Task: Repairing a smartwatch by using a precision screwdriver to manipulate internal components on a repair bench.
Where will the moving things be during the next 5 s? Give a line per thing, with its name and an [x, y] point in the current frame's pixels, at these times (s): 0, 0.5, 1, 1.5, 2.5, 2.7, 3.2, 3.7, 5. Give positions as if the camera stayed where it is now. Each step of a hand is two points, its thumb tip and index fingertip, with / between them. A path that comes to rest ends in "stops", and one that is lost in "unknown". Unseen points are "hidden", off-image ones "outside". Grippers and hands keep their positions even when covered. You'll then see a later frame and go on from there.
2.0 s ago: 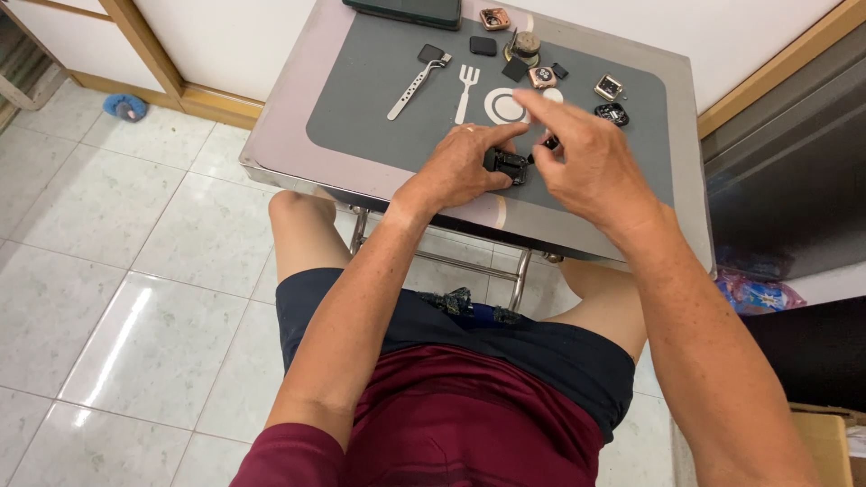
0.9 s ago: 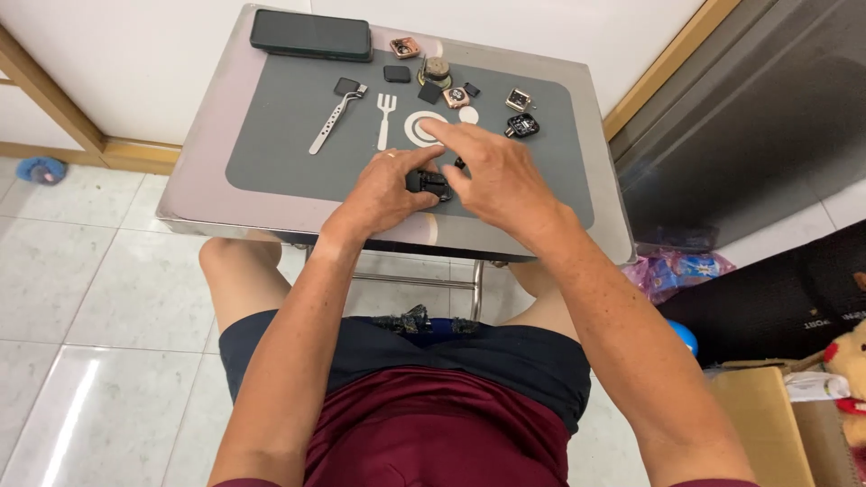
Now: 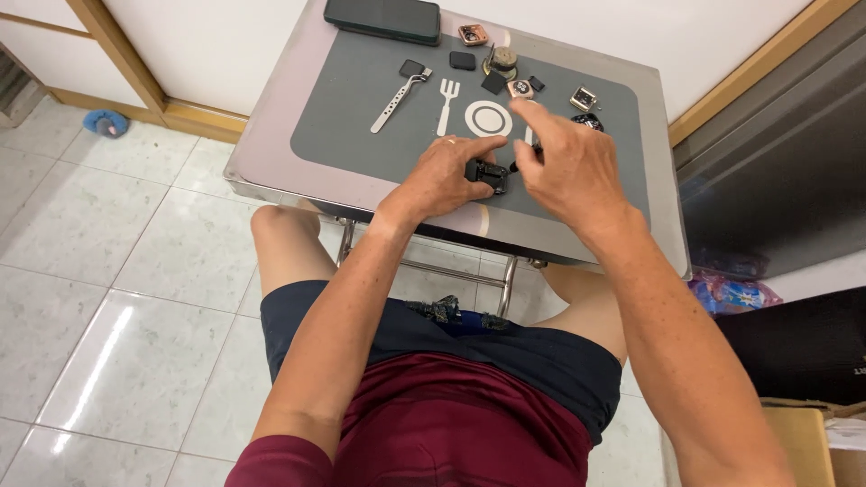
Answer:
right hand: [524, 147]/[510, 108] [528, 156]/[508, 88] [515, 149]/[513, 127] [523, 152]/[512, 116] [523, 160]/[496, 112] [524, 152]/[503, 125] [524, 164]/[498, 113] [517, 153]/[502, 120] [523, 148]/[515, 122]

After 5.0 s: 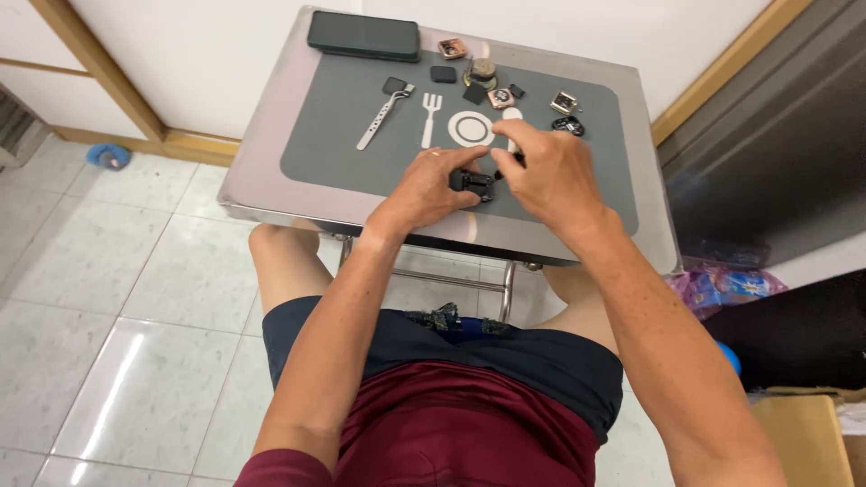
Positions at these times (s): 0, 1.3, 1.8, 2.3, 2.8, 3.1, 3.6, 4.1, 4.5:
right hand: [502, 155]/[493, 131] [494, 158]/[488, 127] [503, 153]/[484, 128] [497, 161]/[477, 108] [504, 153]/[488, 118] [500, 159]/[482, 133] [502, 158]/[482, 111] [502, 154]/[485, 131] [509, 151]/[516, 161]

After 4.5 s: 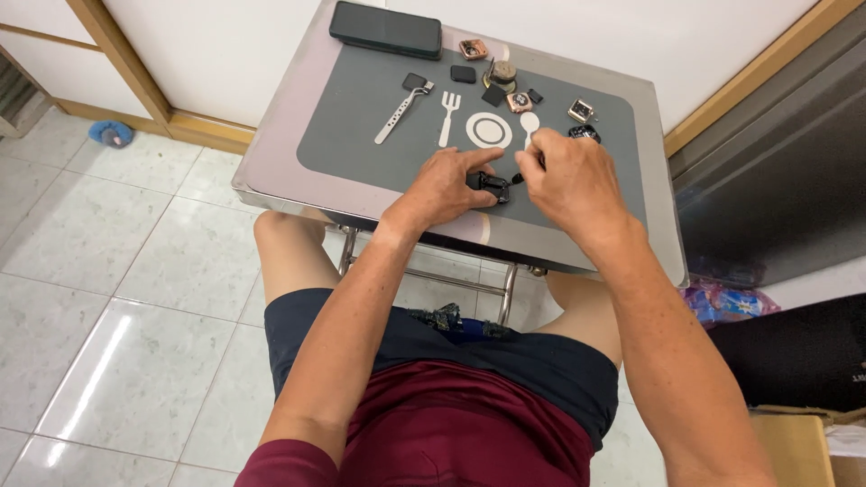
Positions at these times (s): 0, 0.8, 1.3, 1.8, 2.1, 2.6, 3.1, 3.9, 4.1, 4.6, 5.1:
black precision screwdriver: [539, 161] [535, 154] [531, 159] [543, 160] [528, 160] [540, 160] [531, 162] [533, 162] [541, 162] [534, 160] [557, 163]
opened black smartwatch body: [492, 188] [492, 188] [494, 187] [491, 187] [492, 186] [492, 186] [493, 186] [491, 187] [492, 187] [500, 181] [518, 162]
left hand: [488, 205]/[503, 150] [491, 203]/[505, 151] [490, 204]/[504, 156] [488, 203]/[500, 158] [491, 201]/[502, 156] [490, 202]/[502, 157] [490, 201]/[502, 157] [489, 201]/[502, 157] [491, 202]/[503, 158] [492, 197]/[499, 174] [488, 187]/[494, 156]
right hand: [531, 155]/[537, 165] [514, 154]/[514, 107] [523, 164]/[499, 114] [525, 153]/[526, 158] [524, 160]/[495, 116] [526, 154]/[508, 133] [526, 169]/[499, 116] [524, 170]/[504, 126] [525, 159]/[517, 127] [532, 166]/[507, 119] [552, 162]/[550, 133]

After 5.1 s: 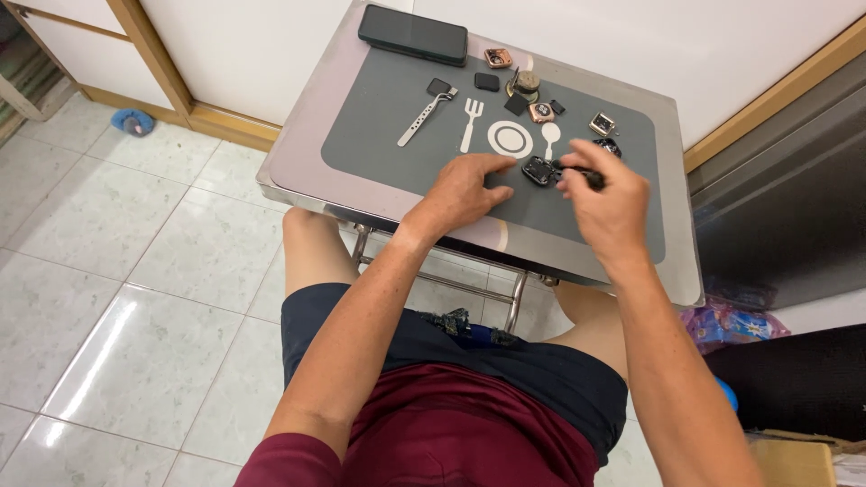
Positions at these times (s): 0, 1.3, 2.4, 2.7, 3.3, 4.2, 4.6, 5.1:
black precision screwdriver: [579, 173] [608, 188] [588, 153] [586, 158] [587, 158] [566, 134] [575, 157] [575, 144]
opened black smartwatch body: [539, 170] [516, 181] [529, 174] stops
left hand: [507, 194]/[515, 163] [496, 193]/[549, 157] [528, 188]/[533, 159] [529, 191]/[534, 161] [529, 192]/[534, 164] stops
right hand: [573, 172]/[574, 143] [600, 183]/[611, 149] [581, 143]/[599, 116] [579, 149]/[596, 123] [574, 151]/[589, 130] [561, 136]/[545, 113] [562, 157]/[570, 143] [566, 148]/[568, 126]

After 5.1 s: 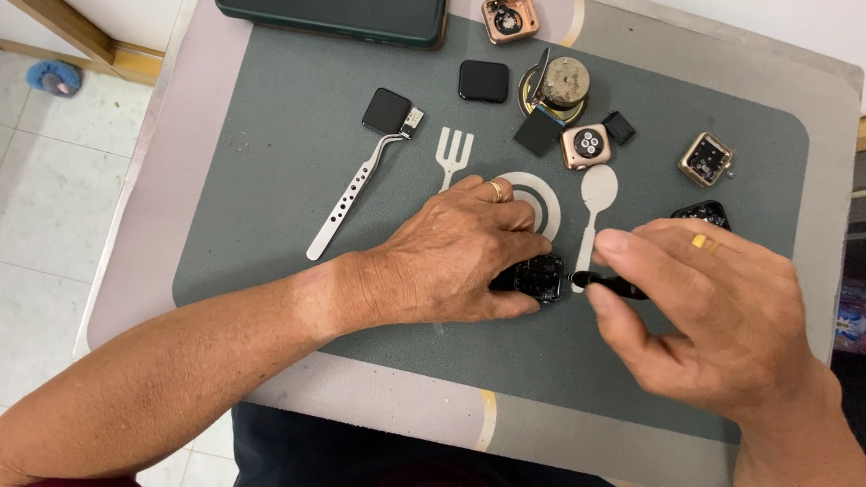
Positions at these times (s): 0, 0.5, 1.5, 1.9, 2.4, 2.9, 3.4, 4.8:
black precision screwdriver: [622, 285] [627, 285] [624, 287] [642, 286] [678, 108] [658, 103] [667, 101] [681, 94]
left hand: [536, 302]/[538, 254] [538, 303]/[536, 255] [536, 302]/[544, 251] [537, 301]/[538, 254] [538, 304]/[541, 259] [544, 306]/[538, 264] [552, 336]/[546, 261] [557, 81]/[567, 90]
right hand: [605, 277]/[613, 247] [592, 268]/[617, 237] [599, 275]/[605, 242] [600, 268]/[620, 239] [690, 89]/[751, 48] [662, 84]/[697, 61] [686, 76]/[718, 58] [707, 73]/[731, 59]

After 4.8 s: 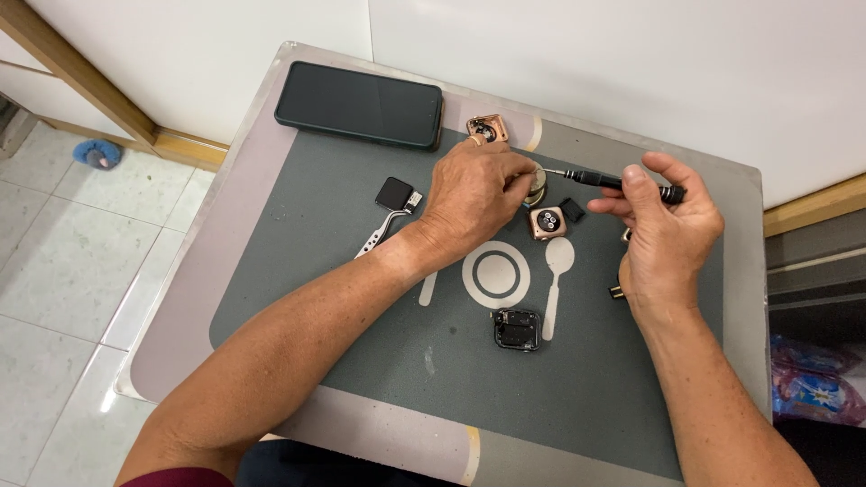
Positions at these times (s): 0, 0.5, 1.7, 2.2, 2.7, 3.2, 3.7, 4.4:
black precision screwdriver: [614, 183] [619, 183] [609, 203] [625, 209] [643, 267] [597, 327] [583, 334] [581, 332]
left hand: [523, 171]/[531, 178] [532, 169]/[538, 153] [539, 172]/[527, 184] [540, 181]/[528, 195] [493, 358]/[511, 278] [508, 349]/[515, 298] stops
right hand: [629, 169]/[646, 160] [636, 169]/[650, 158] [624, 197]/[644, 166] [624, 201]/[675, 157] [638, 247]/[688, 200] [585, 309]/[575, 283] [570, 310]/[561, 292] [568, 312]/[558, 294]

